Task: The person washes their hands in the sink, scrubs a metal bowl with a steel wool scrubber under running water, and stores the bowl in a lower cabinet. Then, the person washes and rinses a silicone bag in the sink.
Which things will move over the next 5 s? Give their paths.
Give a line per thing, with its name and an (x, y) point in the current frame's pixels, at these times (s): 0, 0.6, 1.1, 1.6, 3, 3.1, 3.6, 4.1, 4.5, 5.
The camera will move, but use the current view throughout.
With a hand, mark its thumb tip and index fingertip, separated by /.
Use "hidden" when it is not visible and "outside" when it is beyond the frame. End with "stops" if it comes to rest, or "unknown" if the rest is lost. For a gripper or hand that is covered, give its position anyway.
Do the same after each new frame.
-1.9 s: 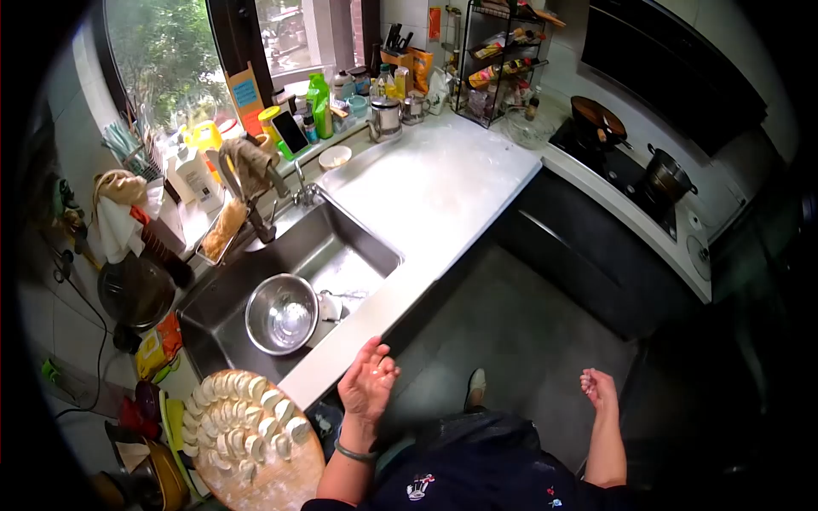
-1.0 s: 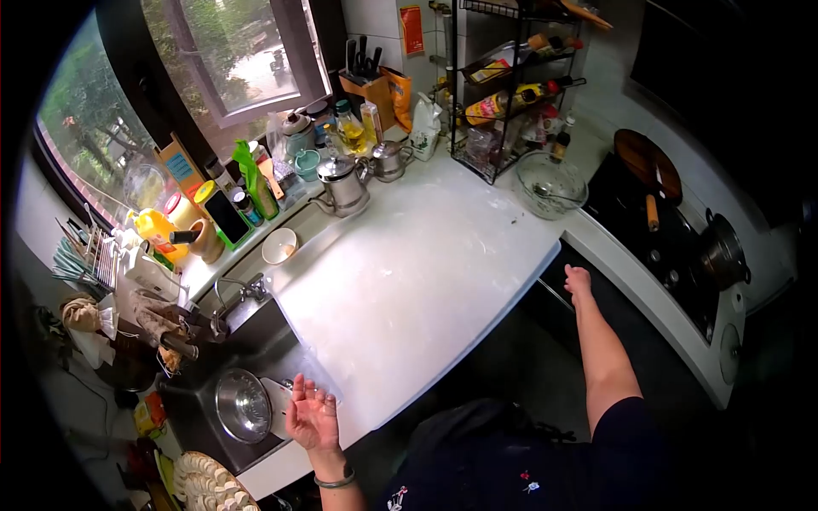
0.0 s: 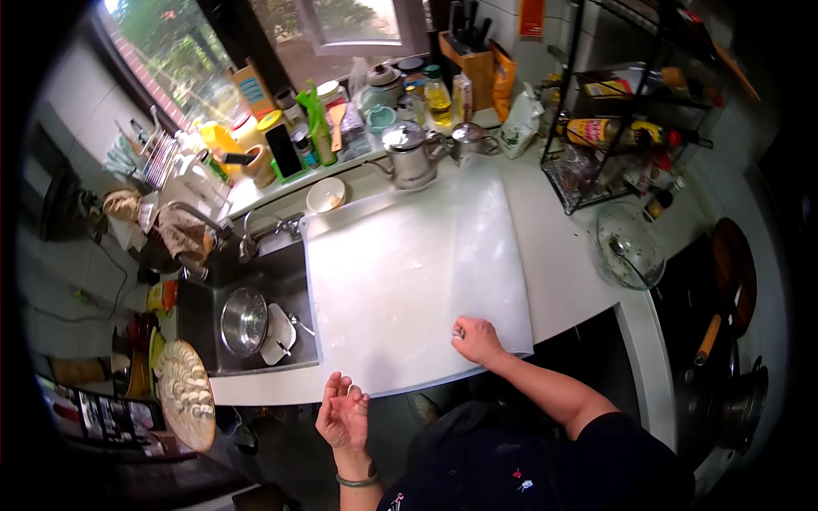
translucent white silicone mat: (415, 281) (418, 281) (395, 285) (388, 288) (308, 292) (309, 291) (323, 317) stops
left hand: (325, 396)/(337, 372) (289, 437)/(292, 418) (287, 443)/(290, 423) (280, 473)/(280, 456) (191, 379)/(195, 370) (192, 377)/(197, 368) (219, 316)/(230, 307) (258, 291)/(268, 278) (263, 294)/(271, 296) (279, 297)/(288, 295)
right hand: (456, 332)/(458, 328) (507, 252)/(509, 258) (388, 298)/(388, 291) (412, 290)/(422, 285) (258, 323)/(270, 325) (265, 329)/(276, 330) (230, 266)/(230, 258) (246, 289)/(254, 289) (242, 289)/(250, 300) (260, 282)/(269, 296)

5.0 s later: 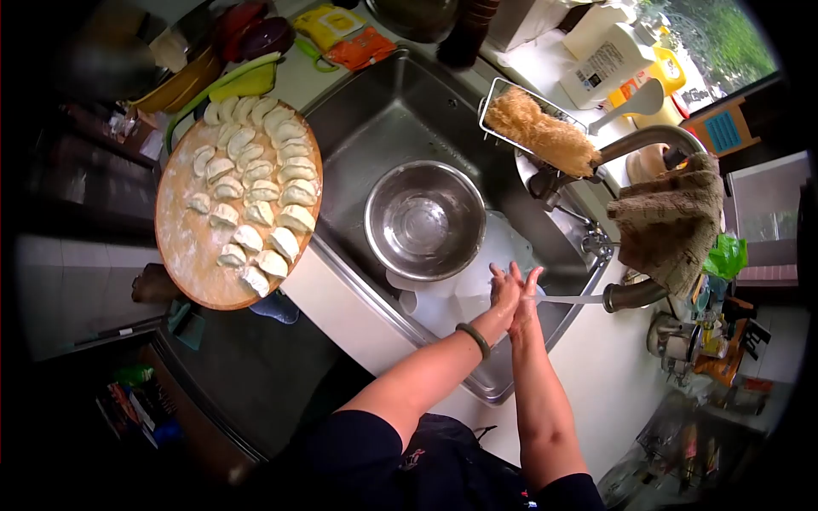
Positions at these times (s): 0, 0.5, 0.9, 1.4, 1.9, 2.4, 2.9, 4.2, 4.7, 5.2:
left hand: (500, 262)/(502, 262) (517, 269)/(510, 264) (517, 274)/(503, 265) (502, 262)/(500, 270) (508, 267)/(499, 268) (480, 253)/(496, 264) (501, 265)/(505, 268) (501, 268)/(492, 262) (488, 253)/(482, 250) (487, 261)/(493, 264)
right hand: (540, 267)/(504, 261) (519, 266)/(499, 265) (511, 263)/(493, 258) (532, 269)/(505, 264) (535, 266)/(510, 258) (503, 278)/(495, 266) (508, 267)/(498, 269) (518, 274)/(487, 265) (534, 270)/(488, 259) (528, 278)/(487, 269)

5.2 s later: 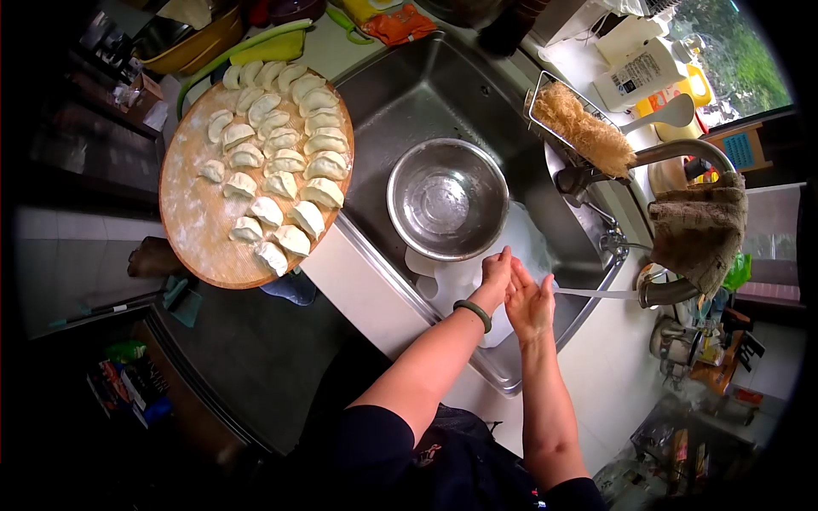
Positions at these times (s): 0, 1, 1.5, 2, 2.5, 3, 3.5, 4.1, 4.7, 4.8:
left hand: (511, 251)/(516, 254) (522, 261)/(532, 261) (516, 251)/(518, 266) (540, 276)/(533, 271) (527, 261)/(521, 251) (504, 239)/(490, 232) (516, 247)/(511, 261) (526, 259)/(531, 264) (533, 267)/(535, 262) (535, 268)/(536, 264)
right hand: (555, 271)/(515, 259) (531, 262)/(528, 263) (523, 277)/(512, 266) (546, 257)/(529, 248) (537, 253)/(515, 240) (524, 271)/(485, 261) (554, 279)/(518, 264) (560, 282)/(533, 266) stops

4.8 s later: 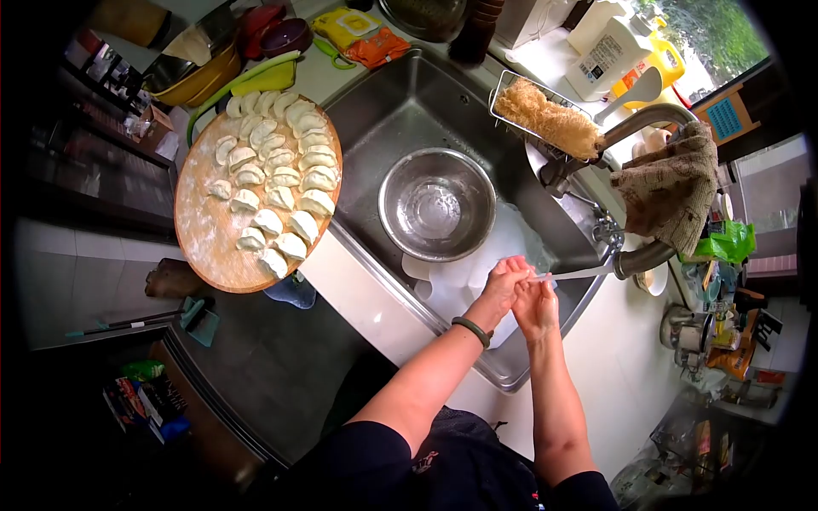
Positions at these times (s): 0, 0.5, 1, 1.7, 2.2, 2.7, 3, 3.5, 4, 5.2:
left hand: (523, 261)/(524, 257) (501, 244)/(514, 257) (518, 248)/(518, 246) (503, 242)/(509, 250) (528, 256)/(524, 264) (543, 266)/(531, 253) (516, 245)/(512, 261) (514, 247)/(524, 257) (514, 255)/(526, 260) (519, 267)/(523, 267)
right hand: (550, 271)/(521, 258) (543, 268)/(511, 258) (546, 258)/(510, 249) (540, 259)/(504, 250) (506, 227)/(515, 215) (527, 252)/(527, 243) (506, 275)/(509, 253) (507, 284)/(507, 257) (510, 290)/(513, 259) (507, 302)/(496, 286)

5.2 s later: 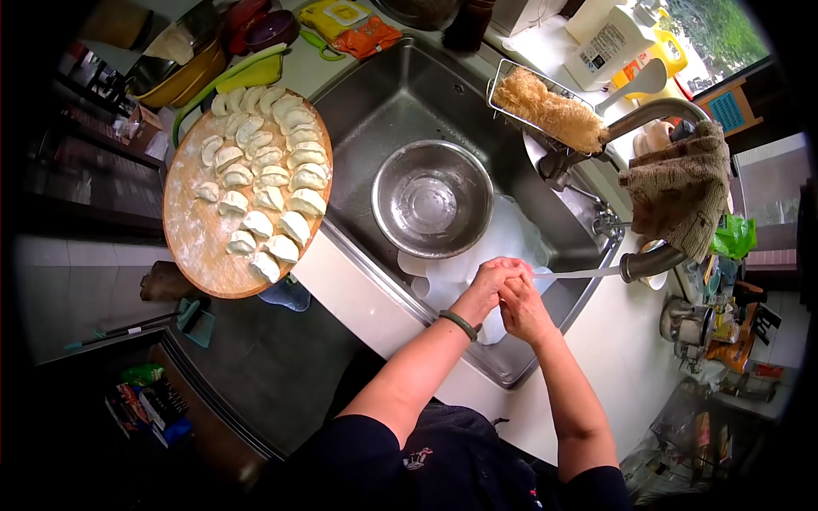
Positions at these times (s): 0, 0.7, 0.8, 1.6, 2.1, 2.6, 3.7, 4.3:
stainless steel bowl: (432, 199) (432, 199) (432, 199) (432, 199) (431, 198) (494, 246) (487, 266) (487, 270)
left hand: (519, 264)/(523, 263) (506, 242)/(523, 254) (506, 235)/(526, 240) (496, 235)/(511, 245) (474, 259)/(466, 253) (462, 268)/(449, 262) (455, 277)/(444, 268) (450, 275)/(445, 261)
right hand: (507, 300)/(496, 284) (503, 293)/(497, 272) (510, 279)/(504, 261) (517, 254)/(504, 255) (484, 225)/(486, 226) (523, 286)/(521, 292) (504, 279)/(511, 252) (511, 271)/(514, 256)

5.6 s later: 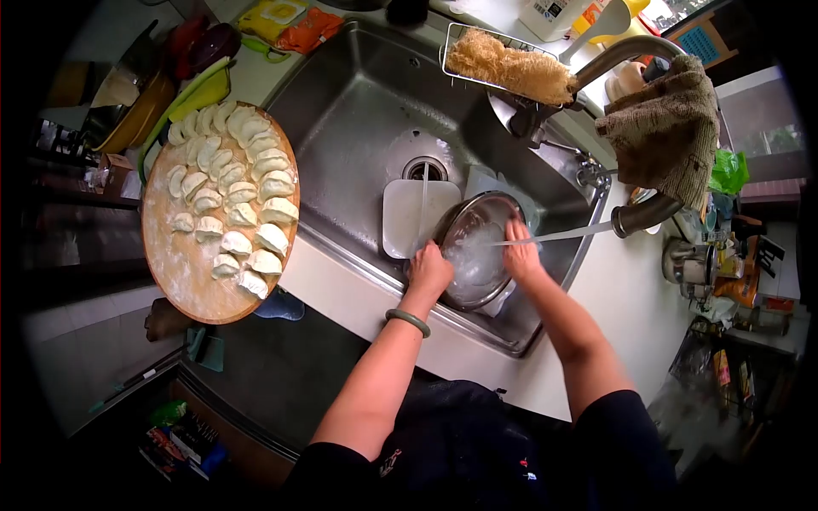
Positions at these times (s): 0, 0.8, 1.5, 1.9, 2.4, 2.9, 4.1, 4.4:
tan loofah sponge: (510, 68) (510, 68) (510, 68) (510, 68) (510, 68) (510, 68) (505, 237) (479, 184)
left hand: (440, 255)/(434, 243) (441, 258)/(434, 249) (439, 259)/(433, 253) (442, 259)/(433, 254) (449, 237)/(437, 253) (449, 245)/(424, 240) (483, 221)/(482, 214) (473, 203)/(476, 168)
right hand: (505, 244)/(505, 229) (502, 222)/(510, 198) (506, 228)/(507, 210) (501, 222)/(494, 223) (460, 285)/(460, 287) (520, 177)/(525, 157) (509, 253)/(511, 237) (507, 219)/(503, 216)

